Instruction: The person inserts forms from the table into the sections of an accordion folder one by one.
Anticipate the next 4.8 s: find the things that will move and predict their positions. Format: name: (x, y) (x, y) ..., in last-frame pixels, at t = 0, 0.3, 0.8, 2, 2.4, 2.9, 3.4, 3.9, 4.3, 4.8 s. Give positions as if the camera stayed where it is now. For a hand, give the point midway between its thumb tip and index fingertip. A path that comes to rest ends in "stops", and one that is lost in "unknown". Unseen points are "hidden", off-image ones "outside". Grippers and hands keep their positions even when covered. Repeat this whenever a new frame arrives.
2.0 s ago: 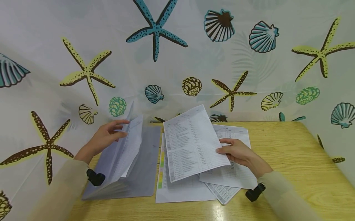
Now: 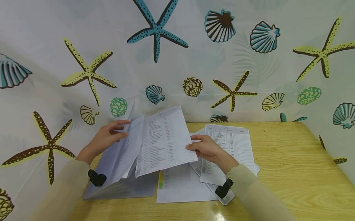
white printed form: (165, 142) (162, 143) (156, 146) (152, 146) (149, 147) (147, 148) (147, 149) (146, 150) stops
right hand: (176, 140) (173, 140) (165, 145) (165, 141) (160, 141) (156, 142) (153, 143) (148, 145) (145, 146) (142, 147)

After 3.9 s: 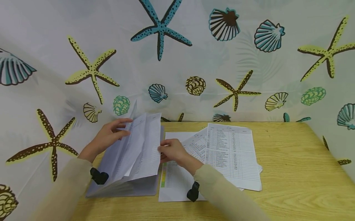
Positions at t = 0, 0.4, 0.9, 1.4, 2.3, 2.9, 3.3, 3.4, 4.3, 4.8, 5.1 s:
white printed form: (148, 149) (147, 149) (146, 150) (144, 150) (142, 151) (143, 151) (142, 152) (142, 152) (146, 152) stops
right hand: (151, 144) (148, 145) (145, 145) (142, 146) (139, 147) (138, 148) (138, 149) (138, 148) (159, 141) (179, 137) (194, 135)

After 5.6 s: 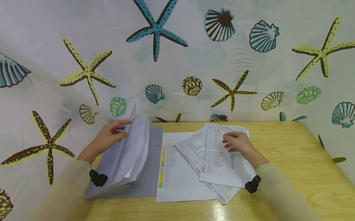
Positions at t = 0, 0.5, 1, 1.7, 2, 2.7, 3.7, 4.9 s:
white printed form: (227, 155) (227, 155) (227, 155) (227, 155) (228, 155) (226, 155) (224, 152) (214, 149)
right hand: (210, 134) (227, 137) (233, 138) (238, 141) (236, 143) (233, 143) (228, 141) (217, 136)

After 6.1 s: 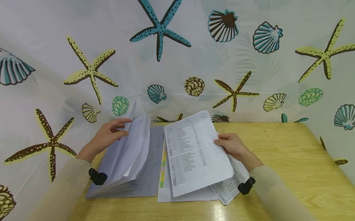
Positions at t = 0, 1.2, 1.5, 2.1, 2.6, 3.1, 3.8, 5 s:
white printed form: (196, 152) (178, 154) (176, 151) (168, 149) (163, 149) (162, 148) (158, 150) (156, 152)
right hand: (201, 137) (184, 137) (183, 137) (179, 135) (175, 136) (174, 134) (168, 137) (166, 138)

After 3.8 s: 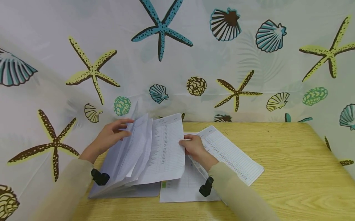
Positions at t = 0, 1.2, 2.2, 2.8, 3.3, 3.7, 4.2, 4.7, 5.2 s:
white printed form: (160, 150) (158, 152) (155, 153) (152, 153) (150, 154) (148, 154) (148, 154) (151, 154) (151, 154)
right hand: (170, 137) (168, 138) (156, 142) (151, 143) (147, 143) (145, 144) (149, 144) (166, 139) (194, 137)

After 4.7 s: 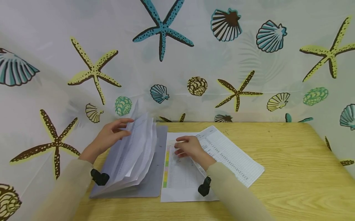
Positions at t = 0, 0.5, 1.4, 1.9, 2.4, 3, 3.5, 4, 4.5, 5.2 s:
white printed form: (223, 161) (223, 161) (223, 161) (223, 161) (223, 161) (222, 163) (220, 163) (218, 159) (215, 161) (214, 160)
right hand: (167, 139) (194, 137) (227, 141) (236, 147) (237, 149) (230, 148) (227, 146) (225, 146) (221, 146) (218, 151)

